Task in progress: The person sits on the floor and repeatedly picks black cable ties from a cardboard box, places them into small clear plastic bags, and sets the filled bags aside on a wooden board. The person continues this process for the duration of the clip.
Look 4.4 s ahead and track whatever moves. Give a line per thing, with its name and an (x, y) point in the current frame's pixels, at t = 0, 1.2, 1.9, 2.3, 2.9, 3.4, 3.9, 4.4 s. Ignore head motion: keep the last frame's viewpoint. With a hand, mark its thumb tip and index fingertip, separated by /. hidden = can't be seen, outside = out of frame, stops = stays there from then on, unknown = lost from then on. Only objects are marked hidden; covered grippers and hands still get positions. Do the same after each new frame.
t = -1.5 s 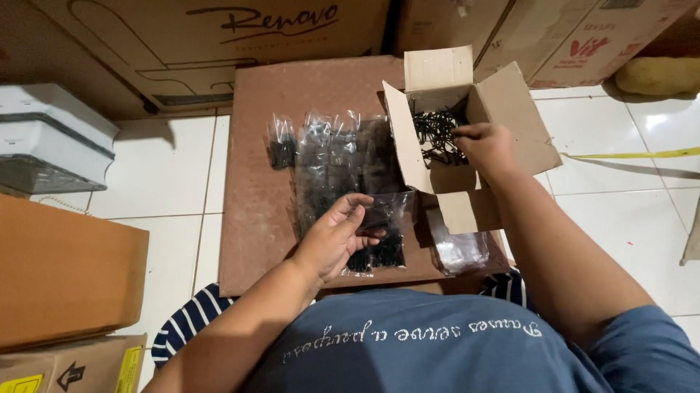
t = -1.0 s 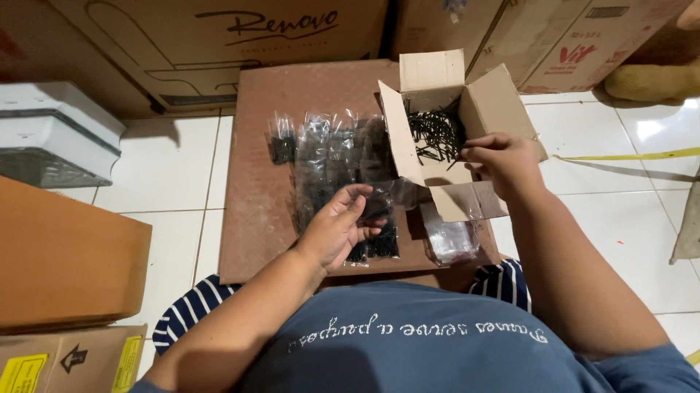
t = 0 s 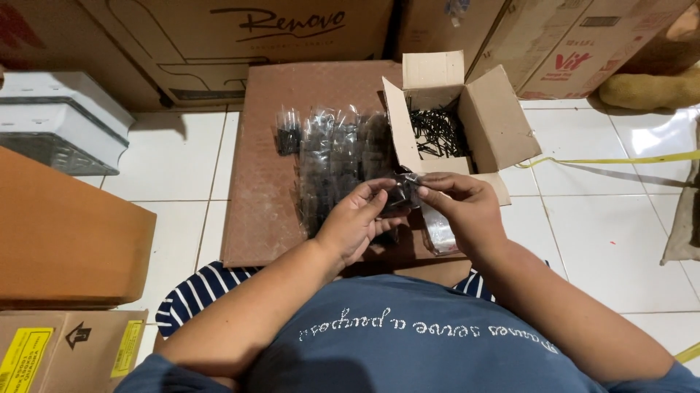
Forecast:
small clear plastic bag of black ties: (398, 196) (404, 204) (402, 204) (398, 210) (397, 210) (394, 213) (398, 203) (398, 197)
left hand: (386, 195)/(393, 187) (396, 209)/(399, 195) (396, 206)/(404, 191) (395, 216)/(399, 193) (391, 211)/(395, 197) (395, 213)/(395, 199) (394, 204)/(398, 186) (382, 200)/(385, 185)
right hand: (412, 192)/(424, 185) (432, 195)/(435, 183) (419, 204)/(419, 196) (412, 223)/(413, 209) (416, 215)/(410, 208) (408, 214)/(407, 207) (418, 195)/(418, 186) (420, 200)/(420, 187)

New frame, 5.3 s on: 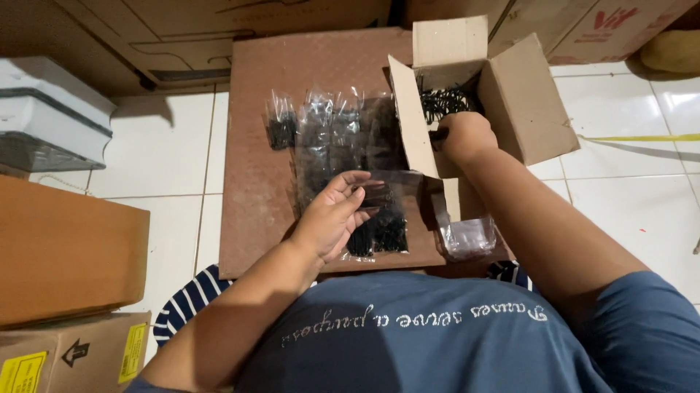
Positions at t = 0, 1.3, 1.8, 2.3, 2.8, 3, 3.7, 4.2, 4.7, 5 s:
small clear plastic bag of black ties: (387, 189) (405, 201) (406, 200) (408, 212) (411, 217) (410, 222) (410, 225) (409, 215) (406, 206) (406, 208)
short black cable tie: hidden (460, 190) (457, 193) (436, 206) hidden hidden hidden hidden (465, 195) (453, 210)
left hand: (361, 190)/(365, 177) (375, 203)/(379, 189) (377, 202)/(380, 186) (386, 210)/(391, 194) (394, 215)/(399, 194) (396, 216)/(401, 195) (398, 217)/(406, 202) (390, 212)/(394, 195) (382, 204)/(385, 187) (382, 205)/(385, 187)
right hand: (448, 143)/(441, 130) (480, 178)/(473, 172) (464, 203)/(466, 187) (446, 212)/(449, 200) (445, 213)/(453, 184) (442, 215)/(438, 197) (431, 227)/(429, 212) (475, 214)/(461, 208) (488, 208)/(495, 198) (470, 225)/(475, 211)

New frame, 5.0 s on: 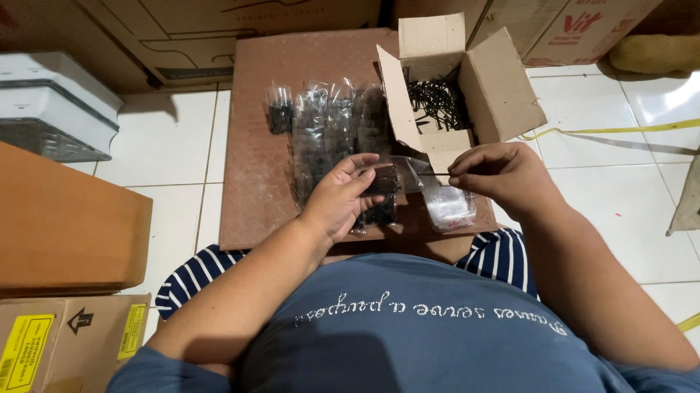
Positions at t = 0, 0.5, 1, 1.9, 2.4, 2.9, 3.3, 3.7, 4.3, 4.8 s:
small clear plastic bag of black ties: (394, 176) (396, 176) (401, 188) (400, 191) (401, 195) (399, 197) (400, 194) (399, 193) (397, 173) (395, 171)
short black cable tie: (435, 175) (438, 174) (419, 180) hidden hidden hidden hidden hidden hidden hidden
left hand: (373, 172)/(376, 158) (374, 172)/(378, 160) (391, 183)/(397, 170) (389, 185)/(398, 169) (394, 186)/(401, 176) (392, 180)/(400, 176) (393, 184)/(402, 174) (399, 193)/(406, 175) (398, 198)/(391, 177) (389, 200)/(388, 170)
right hand: (451, 188)/(454, 174) (454, 190)/(456, 175) (429, 189)/(439, 165) (428, 178)/(428, 175) (426, 190)/(424, 179) (422, 190)/(421, 179) (419, 185)/(420, 173) (412, 182)/(415, 180) (403, 200)/(401, 177) (401, 200)/(404, 190)

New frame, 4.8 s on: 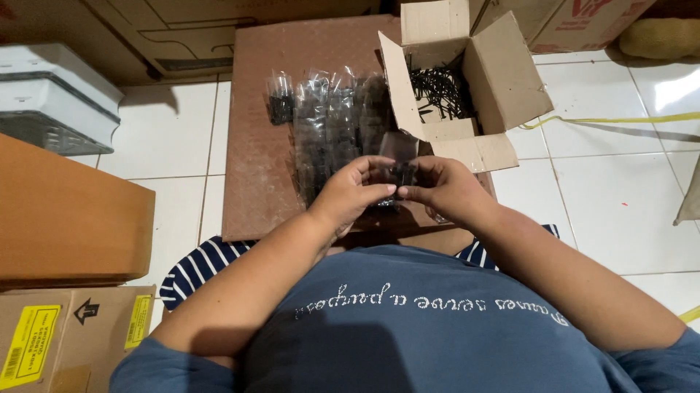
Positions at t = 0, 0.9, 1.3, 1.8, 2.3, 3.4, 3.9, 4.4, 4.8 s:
small clear plastic bag of black ties: (396, 164) (397, 166) (396, 167) (400, 174) (400, 173) (403, 167) stops
left hand: (390, 193)/(389, 162) (397, 188)/(393, 169) (400, 192)/(396, 172) (399, 196)/(398, 174) (400, 194)/(400, 171) (402, 193)/(402, 167) (398, 193)/(398, 170) (402, 192)/(402, 164) (400, 194)/(402, 163)
right hand: (402, 193)/(405, 183) (410, 182)/(408, 179) (411, 184)/(409, 184) (411, 195)/(407, 190) (414, 192)/(408, 188) (410, 193)/(408, 187) (411, 188)/(407, 184) stops

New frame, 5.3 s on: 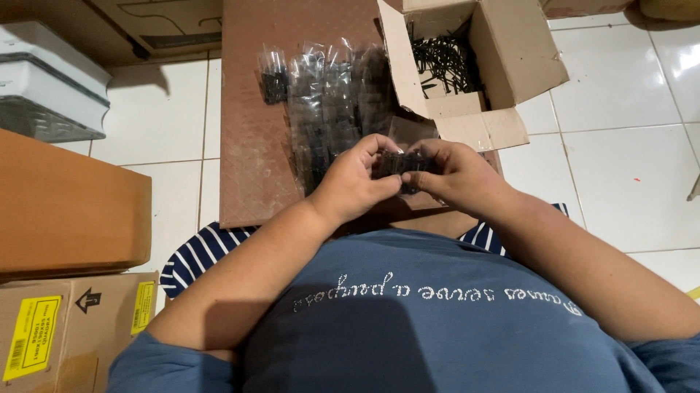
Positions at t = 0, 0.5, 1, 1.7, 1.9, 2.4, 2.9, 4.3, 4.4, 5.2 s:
right hand: (403, 177)/(400, 166) (410, 175)/(406, 162) (414, 168)/(413, 161) (420, 171)/(413, 166) (418, 174)/(412, 167) (416, 173)/(411, 169) (408, 178)/(404, 171) (409, 177)/(407, 171) (404, 174)/(402, 168) (411, 174)/(411, 166)

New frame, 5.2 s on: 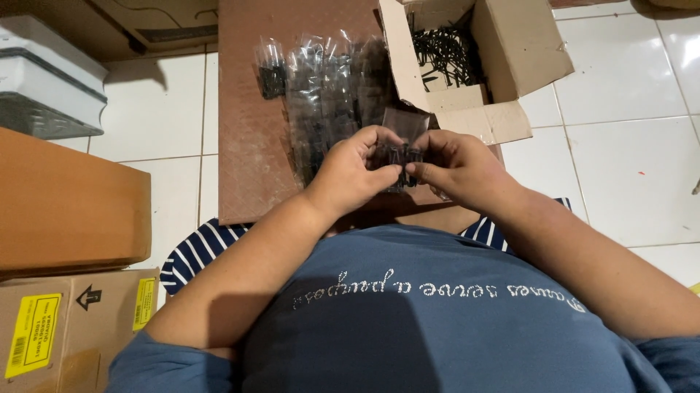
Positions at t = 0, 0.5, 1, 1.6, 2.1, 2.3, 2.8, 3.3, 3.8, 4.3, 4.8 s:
small clear plastic bag of black ties: (400, 150) (401, 151) (405, 150) (404, 151) (407, 152) (407, 150) (406, 148) (408, 148) (415, 149) (413, 150) (410, 155)
left hand: (396, 169)/(402, 140) (397, 177)/(400, 149) (403, 173)/(401, 139) (396, 173)/(396, 142) (400, 171)/(400, 145) (399, 170)/(401, 140) (396, 170)/(405, 139) (400, 172)/(405, 141) (409, 176)/(412, 135) (399, 173)/(400, 132) (398, 179)/(392, 141)
right hand: (411, 171)/(411, 163) (407, 171)/(407, 163) (414, 164)/(411, 163) (402, 171)/(402, 163) (410, 157)/(409, 149) (412, 163)/(411, 155) (409, 170)/(412, 158) (410, 170)/(410, 158) (416, 166)/(416, 147) (410, 173)/(413, 147) (407, 178)/(407, 149)

